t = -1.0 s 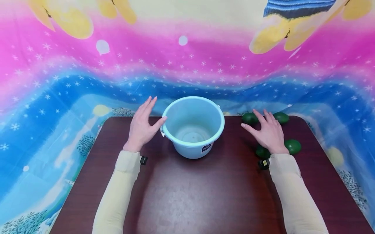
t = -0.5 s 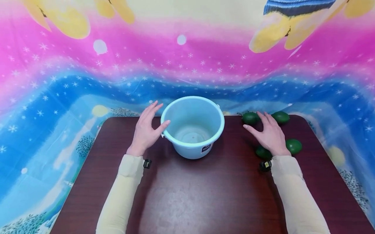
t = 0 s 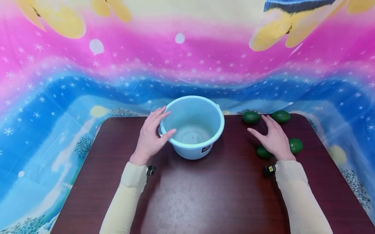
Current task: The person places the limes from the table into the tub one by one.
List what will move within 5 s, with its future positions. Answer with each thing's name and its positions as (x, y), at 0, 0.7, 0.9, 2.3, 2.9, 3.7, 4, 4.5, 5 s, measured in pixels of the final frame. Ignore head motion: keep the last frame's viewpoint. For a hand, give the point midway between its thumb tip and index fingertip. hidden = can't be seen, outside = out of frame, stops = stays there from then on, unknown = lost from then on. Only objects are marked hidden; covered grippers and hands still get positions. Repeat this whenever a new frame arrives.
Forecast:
light blue plastic tub: (192, 127) (192, 127) (192, 127) (193, 126) (192, 126) (192, 126) (193, 127) (199, 132) (200, 132)
left hand: (174, 121) (181, 131) (181, 133) (180, 134) (180, 134) (180, 133) (179, 134) (184, 140) (184, 136)
right hand: (259, 122) (263, 126) (263, 129) (264, 143) (264, 148) stops

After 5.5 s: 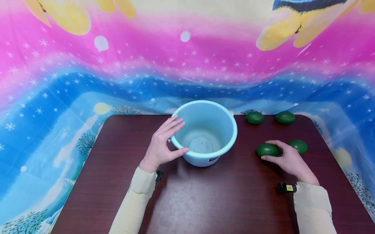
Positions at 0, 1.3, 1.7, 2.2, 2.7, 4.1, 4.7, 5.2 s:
green lime: (268, 151) (261, 128) (260, 125) (259, 118) (248, 116) (221, 122) (218, 128) (218, 130)
right hand: (267, 150) (262, 127) (261, 124) (259, 117) (248, 114) (221, 123) (219, 127) (218, 130)

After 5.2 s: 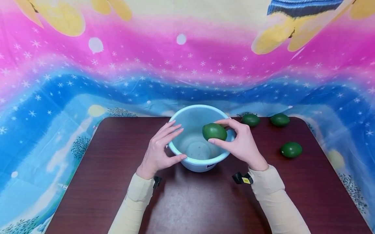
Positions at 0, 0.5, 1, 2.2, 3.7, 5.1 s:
green lime: (214, 133) (213, 136) (211, 138) (205, 156) stops
right hand: (215, 132) (212, 136) (211, 138) (213, 137) (240, 125) (260, 123)

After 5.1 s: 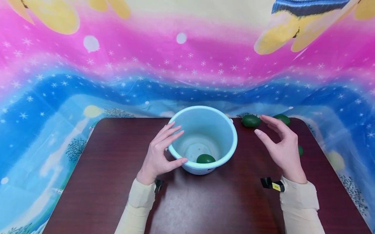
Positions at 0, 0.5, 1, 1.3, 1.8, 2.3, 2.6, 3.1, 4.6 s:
green lime: (301, 151) (301, 151) (301, 151) (301, 151) (301, 151) (301, 151) (301, 151) (301, 151) (284, 144)
right hand: (263, 125) (263, 124) (270, 123) (278, 123) (286, 126) (293, 127) (299, 130) (295, 137) (291, 142)

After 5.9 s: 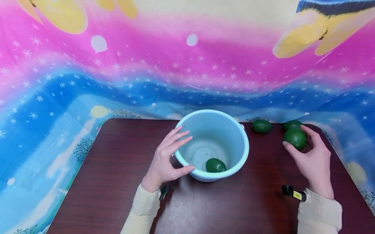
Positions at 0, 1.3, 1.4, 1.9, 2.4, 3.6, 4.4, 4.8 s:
green lime: (295, 139) (288, 135) (287, 135) (281, 135) (274, 135) (251, 137) (247, 135) (243, 135)
right hand: (297, 135) (290, 133) (289, 133) (285, 132) (279, 135) (254, 140) (252, 140) (248, 141)

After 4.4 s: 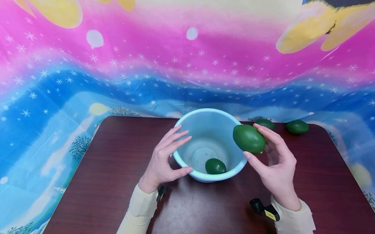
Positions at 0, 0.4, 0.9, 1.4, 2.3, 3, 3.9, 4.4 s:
green lime: (249, 139) (244, 139) (240, 139) (192, 155) stops
right hand: (254, 142) (250, 142) (246, 141) (248, 140) (253, 138) (262, 135) (273, 131) (276, 131)

